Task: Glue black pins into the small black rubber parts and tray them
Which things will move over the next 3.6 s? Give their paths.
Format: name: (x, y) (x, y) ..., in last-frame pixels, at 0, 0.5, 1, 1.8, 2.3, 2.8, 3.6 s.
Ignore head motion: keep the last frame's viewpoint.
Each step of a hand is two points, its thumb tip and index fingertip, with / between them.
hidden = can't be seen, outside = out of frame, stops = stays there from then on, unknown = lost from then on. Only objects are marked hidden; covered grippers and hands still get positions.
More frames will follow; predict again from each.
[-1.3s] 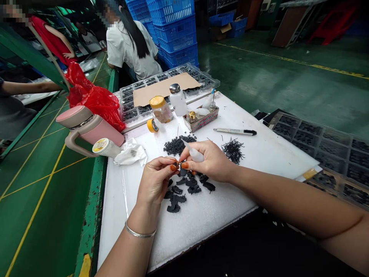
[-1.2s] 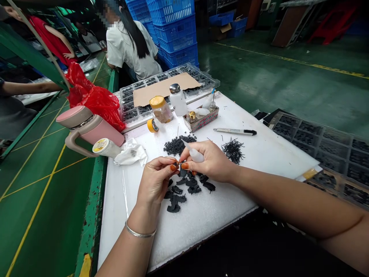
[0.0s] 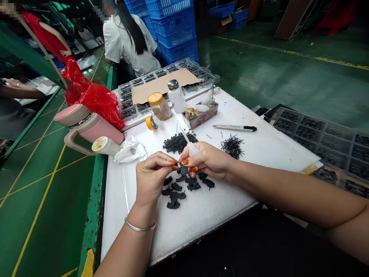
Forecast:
small black rubber part: (179, 164) (178, 164) (180, 165) (178, 154) (176, 155) (175, 155) (179, 159)
left hand: (178, 167)/(173, 166) (177, 167)/(172, 163) (177, 166)/(175, 166) (180, 164)/(173, 150) (180, 164)/(173, 153) (177, 161)/(169, 150) (172, 161)/(165, 149)
right hand: (183, 165)/(183, 160) (181, 166)/(182, 161) (185, 166)/(183, 162) (181, 155)/(181, 152) (179, 158)/(179, 156) (175, 158)/(177, 149) (178, 158)/(181, 161)

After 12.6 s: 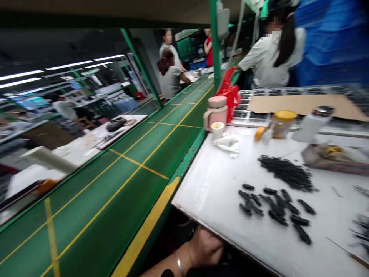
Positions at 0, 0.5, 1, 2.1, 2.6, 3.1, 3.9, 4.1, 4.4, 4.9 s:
small black rubber part: hidden hidden (252, 183) (291, 175) (286, 171) (290, 175) stops
thin black pin: hidden hidden hidden hidden (296, 167) (299, 172) stops
left hand: (225, 248)/(231, 248) (241, 182)/(248, 179) (245, 180)/(250, 182) (295, 175)/(291, 173) (293, 172)/(280, 169) (298, 178)/(285, 174) stops

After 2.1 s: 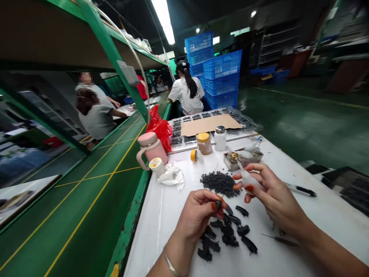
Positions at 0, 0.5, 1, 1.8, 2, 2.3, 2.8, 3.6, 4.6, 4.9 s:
white squeeze glue bottle: hidden (274, 186) (270, 188) (269, 189) (269, 189) (269, 189) (275, 178) (246, 201) (250, 187) (252, 185)
small black rubber part: (218, 205) (214, 202) (218, 205) (219, 205) (219, 206) (219, 205) (219, 205) (229, 198) (233, 191) (235, 192)
thin black pin: hidden (218, 194) (222, 198) (223, 198) (223, 198) (223, 198) (222, 198) (221, 197) (213, 187) (208, 182)
left hand: (220, 204)/(217, 201) (217, 201)/(210, 201) (222, 205)/(214, 205) (222, 205)/(216, 204) (222, 205)/(216, 204) (222, 205)/(216, 205) (223, 205)/(215, 206) (224, 202)/(216, 181) (212, 189)/(208, 179) (205, 185)/(202, 179)

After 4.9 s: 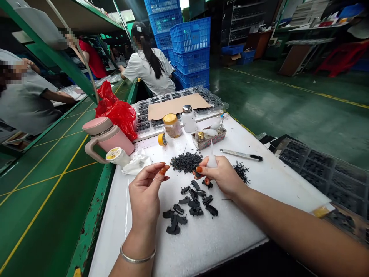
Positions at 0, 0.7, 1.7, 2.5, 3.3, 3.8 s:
white squeeze glue bottle: (212, 162) (213, 161) (214, 160) (208, 169) stops
thin black pin: (170, 167) (174, 166) (184, 171) (188, 173) (181, 174) (183, 176)
left hand: (166, 170)/(163, 165) (171, 169)/(170, 165) (183, 171)/(186, 171) (186, 176)/(184, 172) (182, 176)/(179, 173) (182, 178)/(180, 175)
right hand: (195, 169)/(200, 169) (197, 167)/(200, 168) (197, 165)/(198, 166) (192, 176)/(193, 173) stops

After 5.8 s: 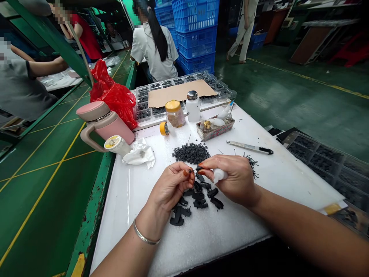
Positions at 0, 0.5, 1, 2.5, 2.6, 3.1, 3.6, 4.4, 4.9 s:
white squeeze glue bottle: (219, 175) (217, 175) (219, 174) (221, 164) (220, 167) (220, 171) (219, 174) (219, 171) (215, 183)

